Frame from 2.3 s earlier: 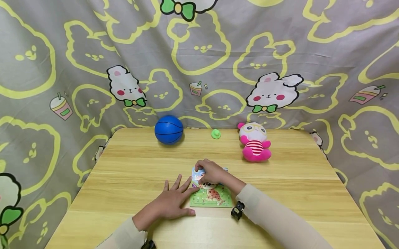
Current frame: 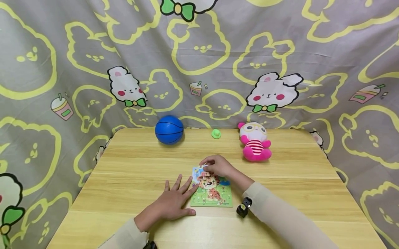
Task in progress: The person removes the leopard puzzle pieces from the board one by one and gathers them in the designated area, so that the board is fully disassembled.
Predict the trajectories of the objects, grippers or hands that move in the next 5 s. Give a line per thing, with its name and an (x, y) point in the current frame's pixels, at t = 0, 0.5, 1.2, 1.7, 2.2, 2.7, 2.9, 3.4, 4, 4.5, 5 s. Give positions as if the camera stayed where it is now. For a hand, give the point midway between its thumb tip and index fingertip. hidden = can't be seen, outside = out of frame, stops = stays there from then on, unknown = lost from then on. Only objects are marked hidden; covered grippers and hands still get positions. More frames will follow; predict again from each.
leopard ear and sky puzzle piece: (203, 172) (212, 170) (228, 173) (237, 175) stops
right hand: (201, 168) (210, 167) (227, 168) (235, 171) (238, 171) (239, 171) (239, 171) (238, 172) (238, 172) (237, 171) (233, 169)

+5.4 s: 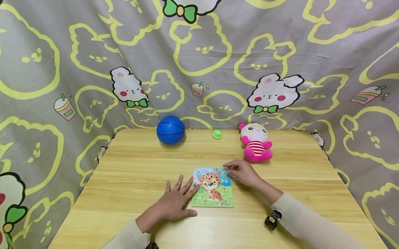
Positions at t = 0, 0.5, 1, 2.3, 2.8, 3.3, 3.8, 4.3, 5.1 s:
right hand: (226, 170) (217, 172) (209, 176) (205, 180) (205, 180) (205, 177) (206, 177) stops

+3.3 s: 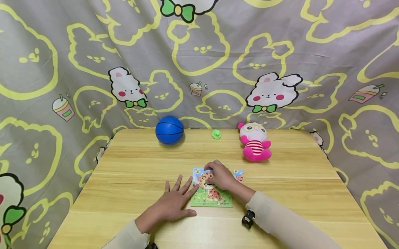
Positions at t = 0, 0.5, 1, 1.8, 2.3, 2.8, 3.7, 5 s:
leopard forehead puzzle piece: (209, 175) (209, 175) (210, 175) (214, 174) (223, 174) (238, 175) (257, 174) (256, 176)
right hand: (204, 177) (205, 177) (205, 177) (207, 175) (216, 175) (232, 177) (253, 176) (251, 177)

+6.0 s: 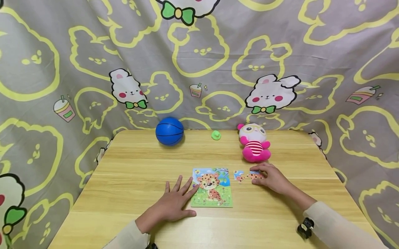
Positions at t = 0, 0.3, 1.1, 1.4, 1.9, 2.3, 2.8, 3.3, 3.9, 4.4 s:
right hand: (252, 176) (252, 176) (236, 176) (228, 177) (218, 180) (218, 182) (218, 184) (219, 184) (219, 184) (218, 178)

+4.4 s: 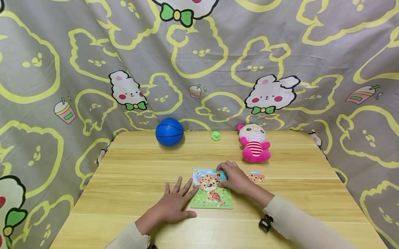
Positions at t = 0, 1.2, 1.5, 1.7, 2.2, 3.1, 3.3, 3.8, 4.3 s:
blue and green foliage puzzle piece: (222, 176) (223, 176) (228, 177) (235, 177) (249, 178) (272, 176) stops
right hand: (218, 179) (220, 174) (227, 173) (233, 173) (247, 174) (269, 173) stops

